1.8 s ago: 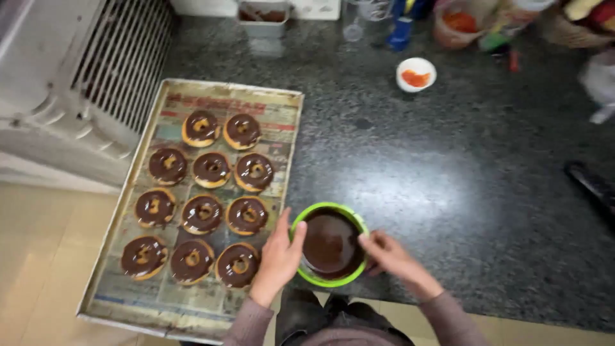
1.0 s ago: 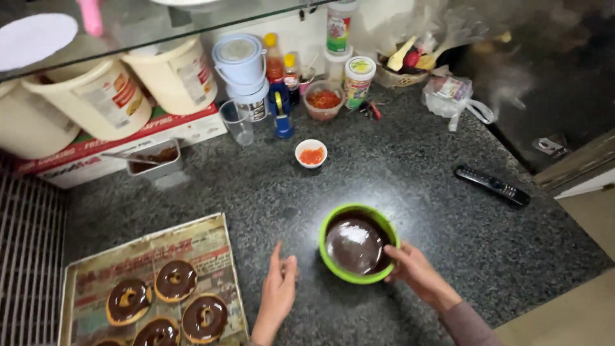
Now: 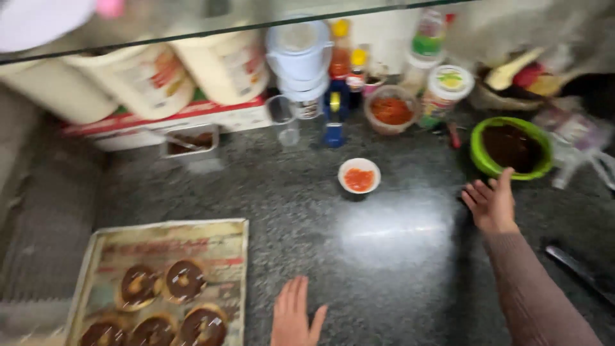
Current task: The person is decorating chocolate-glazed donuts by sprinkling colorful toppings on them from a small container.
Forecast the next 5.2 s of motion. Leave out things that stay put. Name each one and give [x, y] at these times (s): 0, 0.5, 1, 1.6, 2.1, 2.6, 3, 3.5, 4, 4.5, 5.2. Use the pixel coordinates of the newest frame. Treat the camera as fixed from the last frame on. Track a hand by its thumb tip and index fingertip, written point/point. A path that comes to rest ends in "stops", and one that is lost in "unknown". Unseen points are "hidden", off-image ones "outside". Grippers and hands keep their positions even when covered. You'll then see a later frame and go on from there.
clear jar of colorful sprinkles: [441, 100] [441, 100] [441, 100] [441, 100] [441, 100] [441, 100] [441, 100] [433, 106] [468, 90] [346, 303] outside
white jar lid: [451, 82] [451, 82] [451, 82] [451, 82] [451, 82] [451, 82] [451, 82] [447, 81] [488, 75] [365, 298] outside
left hand: [324, 303]/[306, 277] [324, 308]/[306, 278] outside/[356, 322] [275, 320]/[301, 284] [307, 290]/[317, 252] [356, 281]/[356, 239] [374, 270]/[378, 261] [318, 253]/[322, 267] [299, 299]/[303, 302] outside outside
right hand: [512, 170]/[492, 180] [368, 313]/[412, 311] outside/[351, 317] [290, 318]/[281, 300] [325, 273]/[309, 251] [345, 230]/[341, 219] [363, 204]/[367, 230] [422, 94]/[478, 67] [452, 90]/[518, 55] [344, 330]/[387, 264] outside/[318, 339]

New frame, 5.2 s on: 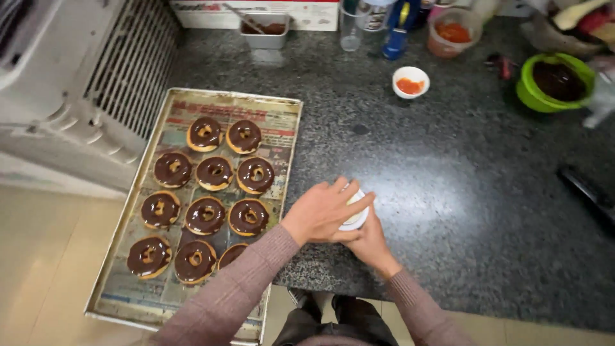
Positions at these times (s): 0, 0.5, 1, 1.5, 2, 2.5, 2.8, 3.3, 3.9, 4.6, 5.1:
clear jar of colorful sprinkles: [348, 221] [349, 223] [348, 221] [347, 219] [348, 218] [315, 261] [308, 268] [315, 244] [317, 240] [310, 245] [311, 257]
white jar lid: [354, 210] [351, 211] [365, 210] [315, 168] [319, 186] stops
left hand: [364, 236]/[371, 195] [366, 235]/[348, 176] [376, 229]/[364, 190] [340, 174]/[310, 158] [317, 201]/[311, 192] [311, 268]/[309, 267] [297, 279]/[301, 283] [238, 263]/[242, 255] [222, 257]/[226, 253] [262, 264]/[270, 254] [297, 268]/[302, 267]
right hand: [329, 237]/[356, 191] [333, 242]/[360, 201] [329, 242]/[357, 196] [330, 240]/[355, 197] [331, 242]/[356, 196] [300, 298]/[303, 235] [295, 303]/[298, 242] [303, 274]/[320, 217] [307, 271]/[321, 214] [300, 277]/[315, 216] [299, 295]/[301, 231]

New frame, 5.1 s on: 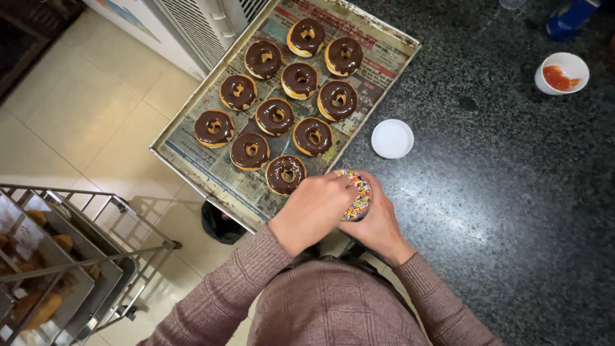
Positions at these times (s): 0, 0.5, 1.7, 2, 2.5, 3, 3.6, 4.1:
clear jar of colorful sprinkles: [357, 196] [364, 182] [368, 184] [368, 185] [373, 182] [374, 186] [364, 178] [364, 178]
left hand: [341, 197]/[346, 199] [289, 172]/[294, 166] [266, 172]/[272, 169] [270, 161]/[278, 158] [364, 194]/[360, 183] [372, 181]/[377, 178] [251, 139]/[255, 134] [235, 133]/[239, 132]
right hand: [330, 222]/[357, 169] [341, 207]/[381, 162] [347, 204]/[384, 162] [344, 206]/[383, 163] [343, 205]/[379, 159] [342, 204]/[377, 158] stops

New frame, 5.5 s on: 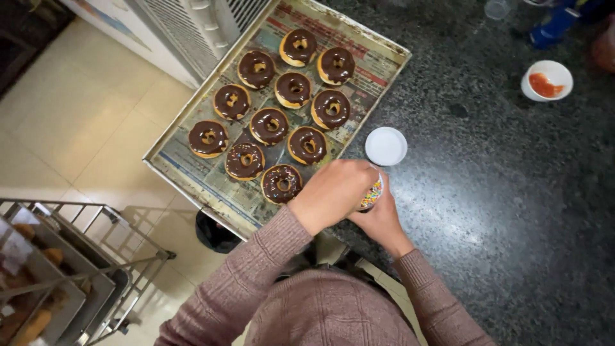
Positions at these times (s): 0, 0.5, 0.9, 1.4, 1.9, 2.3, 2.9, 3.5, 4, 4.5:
clear jar of colorful sprinkles: [372, 191] [358, 185] [358, 186] [358, 187] [358, 187] [357, 186] [368, 189] [359, 183] stops
left hand: [367, 184]/[368, 187] [251, 155]/[255, 147] [232, 162]/[238, 157] [235, 164]/[242, 158] [226, 160]/[234, 154] [304, 172]/[314, 164] [360, 184]/[364, 187] [202, 126]/[207, 117] [180, 117]/[190, 115] [182, 120]/[191, 121]

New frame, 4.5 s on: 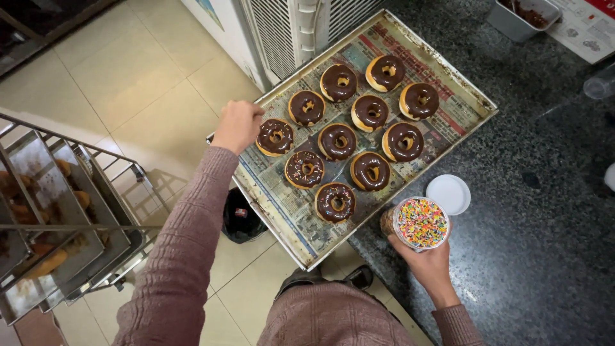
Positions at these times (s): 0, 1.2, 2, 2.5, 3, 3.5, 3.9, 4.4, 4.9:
clear jar of colorful sprinkles: [419, 223] [430, 235] [413, 223] [416, 222] [416, 224] [416, 223] [414, 222] [420, 228] [413, 227]
left hand: [258, 114]/[265, 116] [425, 234]/[425, 232] [280, 128]/[284, 123] [254, 133]/[259, 131] [259, 136]/[266, 134] [257, 120]/[266, 117] [272, 120]/[279, 115] [419, 223]/[420, 223] [430, 215]/[437, 213]

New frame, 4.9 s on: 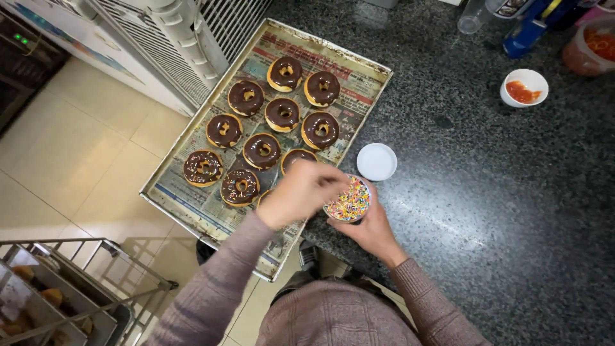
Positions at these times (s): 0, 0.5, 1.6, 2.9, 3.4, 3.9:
left hand: [344, 184]/[349, 180] [306, 153]/[310, 149] [285, 157]/[290, 157] [306, 163]/[313, 157] [287, 164]/[294, 159] [284, 164]/[290, 160]

